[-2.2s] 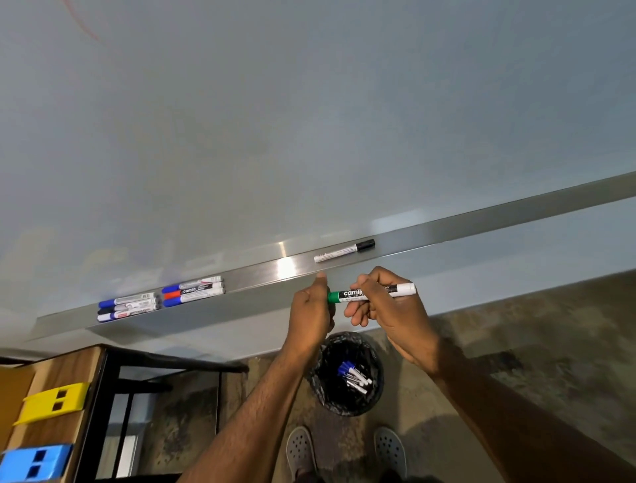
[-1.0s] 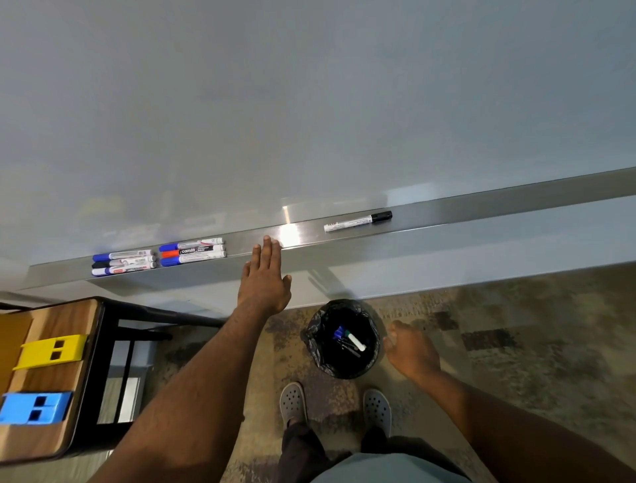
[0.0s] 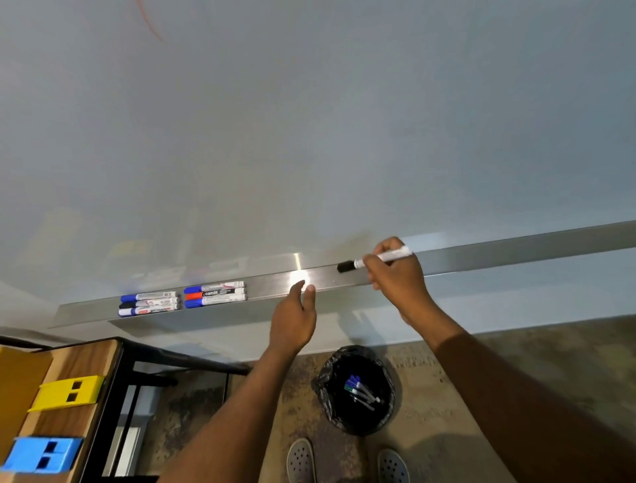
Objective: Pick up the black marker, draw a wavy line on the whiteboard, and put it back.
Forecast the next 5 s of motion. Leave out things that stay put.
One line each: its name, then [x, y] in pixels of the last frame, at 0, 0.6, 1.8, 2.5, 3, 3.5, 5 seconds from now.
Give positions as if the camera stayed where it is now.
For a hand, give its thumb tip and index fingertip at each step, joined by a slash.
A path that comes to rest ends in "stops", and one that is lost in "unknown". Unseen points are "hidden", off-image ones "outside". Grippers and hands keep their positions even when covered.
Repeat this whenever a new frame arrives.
black-capped marker: [375, 259] [403, 293] [478, 64] hidden hidden hidden [475, 295]
left hand: [309, 284]/[311, 285] [356, 278]/[360, 324] [386, 27]/[341, 98] unknown
right hand: [366, 260]/[372, 262] [379, 279]/[382, 296] [468, 16]/[447, 13] unknown

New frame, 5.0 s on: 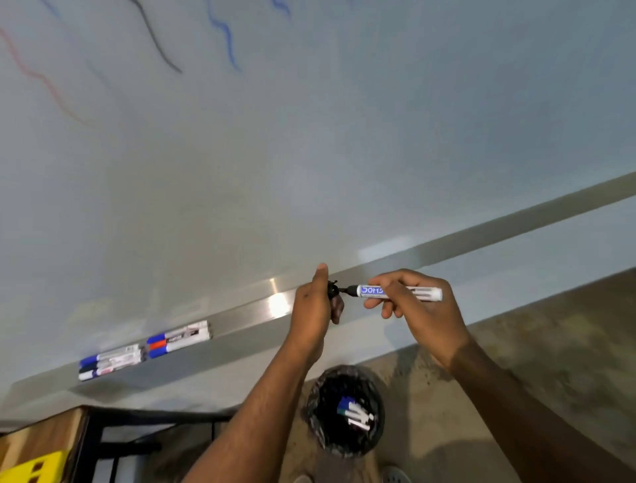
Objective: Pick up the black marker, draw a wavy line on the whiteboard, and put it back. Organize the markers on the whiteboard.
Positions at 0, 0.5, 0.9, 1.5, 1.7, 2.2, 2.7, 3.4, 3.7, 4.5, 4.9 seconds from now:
black-capped marker: [391, 292] [369, 319] [360, 325] [356, 346] [372, 373] [378, 422] hidden hidden hidden hidden hidden
bunch of blue, black and white-capped markers: [110, 362] [110, 362] [110, 362] [110, 362] [110, 362] [110, 362] [110, 362] [110, 362] [112, 363] [133, 357] [178, 342]
bunch of blue and red-capped markers: [179, 339] [179, 339] [179, 339] [179, 339] [179, 339] [179, 339] [179, 339] [179, 339] [173, 339] [191, 335] [236, 320]
left hand: [323, 267]/[336, 305] [312, 299]/[321, 333] [305, 301]/[317, 335] [298, 325]/[278, 308] [281, 342]/[262, 315] [280, 349]/[261, 315] [277, 351]/[260, 316] [151, 391]/[123, 365] [122, 376]/[89, 353] [145, 374]/[120, 347] [193, 357]/[165, 331]
right hand: [384, 279]/[370, 286] [362, 307]/[349, 317] [347, 313]/[343, 331] [345, 344]/[349, 345] [361, 371]/[366, 373] [371, 421]/[369, 418] [345, 386]/[349, 380] [194, 376]/[202, 345] [156, 372]/[167, 331] [176, 376]/[183, 331] [225, 359]/[233, 316]

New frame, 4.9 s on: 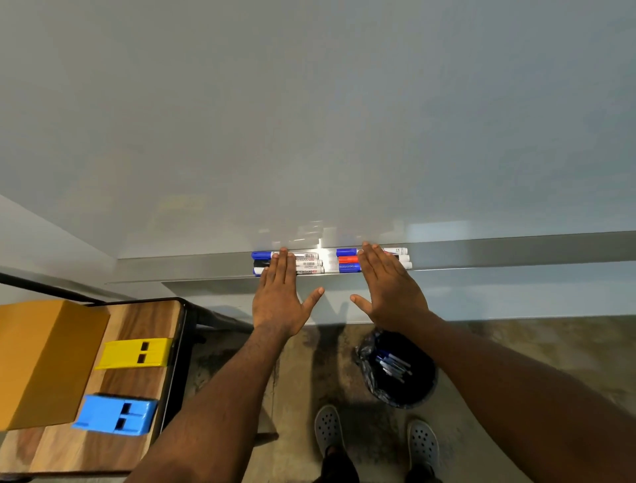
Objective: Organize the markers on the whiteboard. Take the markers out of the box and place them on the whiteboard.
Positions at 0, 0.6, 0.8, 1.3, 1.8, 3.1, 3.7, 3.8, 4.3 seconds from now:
bunch of blue, black and white-capped markers: [287, 263] [354, 260] [361, 259] [362, 259] [362, 258] [371, 245] [371, 245] [371, 245] hidden
bunch of blue and red-capped markers: [374, 260] [462, 256] [477, 255] [483, 255] [486, 255] [502, 277] hidden hidden hidden
left hand: [322, 287]/[288, 250] [403, 283]/[363, 246] [414, 282]/[372, 245] [416, 283]/[377, 244] [412, 281]/[381, 243] [236, 382]/[188, 366] [15, 443]/outside outside [1, 401]/outside
right hand: [351, 298]/[362, 254] [439, 292]/[447, 253] [452, 289]/[458, 250] [450, 289]/[461, 243] [449, 289]/[461, 242] [278, 380]/[259, 320] [68, 426]/[63, 375] [49, 425]/[43, 376] [26, 374]/[15, 338]

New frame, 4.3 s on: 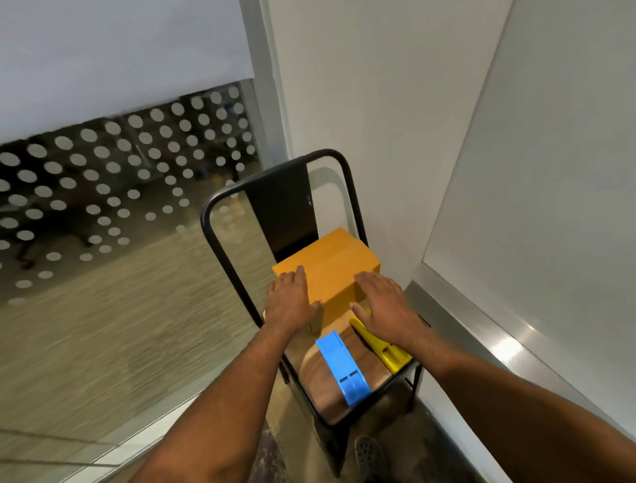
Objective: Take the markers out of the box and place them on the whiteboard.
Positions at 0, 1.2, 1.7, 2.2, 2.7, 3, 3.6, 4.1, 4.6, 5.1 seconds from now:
orange cardboard box: [327, 276] [318, 288] [320, 291] [328, 294] [324, 291] [320, 292] [318, 296] [322, 286] [328, 290] [327, 276]
left hand: [321, 296]/[298, 259] [358, 285]/[337, 283] [329, 288]/[287, 288] [328, 292]/[298, 271] [325, 289]/[282, 246] [318, 291]/[277, 249] [326, 289]/[277, 253] [323, 271]/[278, 243] [342, 267]/[304, 229] [359, 268]/[332, 246]
right hand: [349, 298]/[356, 267] [335, 268]/[341, 266] [360, 232]/[365, 224] [356, 255]/[366, 247] [339, 279]/[333, 267] [332, 280]/[331, 270] [330, 286]/[327, 273] [363, 226]/[371, 217] [356, 270]/[351, 261] [332, 245]/[323, 209]

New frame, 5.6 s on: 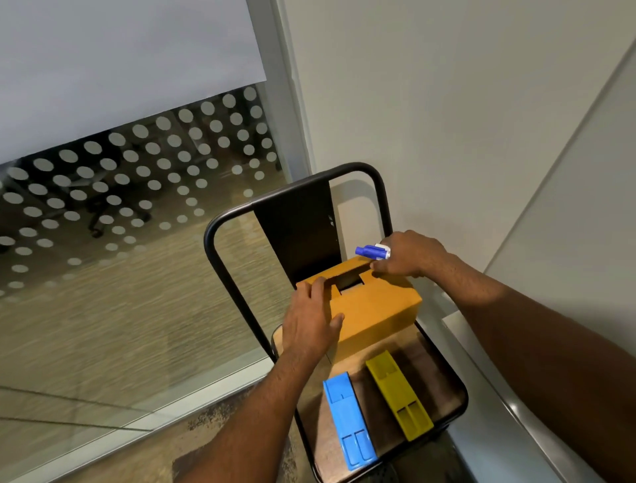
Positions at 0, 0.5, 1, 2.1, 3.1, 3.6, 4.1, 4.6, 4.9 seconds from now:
orange cardboard box: [362, 305] [349, 295] [362, 273] stops
left hand: [345, 312]/[323, 277] [355, 305]/[339, 285] [412, 368]/[400, 337] outside unknown
right hand: [370, 267]/[384, 254] [383, 281]/[389, 288] [397, 398]/[386, 419] unknown

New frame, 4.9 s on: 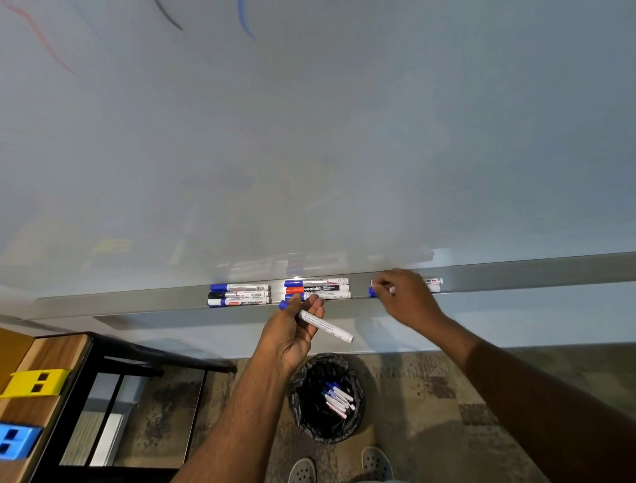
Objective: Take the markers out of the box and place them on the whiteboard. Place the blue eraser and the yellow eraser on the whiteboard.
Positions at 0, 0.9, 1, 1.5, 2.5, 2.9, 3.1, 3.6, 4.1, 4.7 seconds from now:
blue-capped marker: [317, 323] [405, 275] [406, 275] [405, 275] [404, 276] [404, 276] [404, 276] hidden hidden hidden
left hand: [304, 298]/[311, 298] [352, 335]/[337, 301] [350, 338]/[335, 303] [345, 331]/[332, 299] [318, 330]/[304, 299] [217, 354]/[196, 326] [137, 379]/[117, 354] outside outside outside/[6, 420]
right hand: [377, 286]/[374, 289] [399, 290]/[401, 271] [401, 292]/[403, 269] [407, 286]/[416, 270] [370, 297]/[389, 269] [242, 337]/[257, 294] [163, 365]/[182, 312] [28, 423]/[39, 374] [9, 407]/[11, 377] [24, 396]/[23, 383]

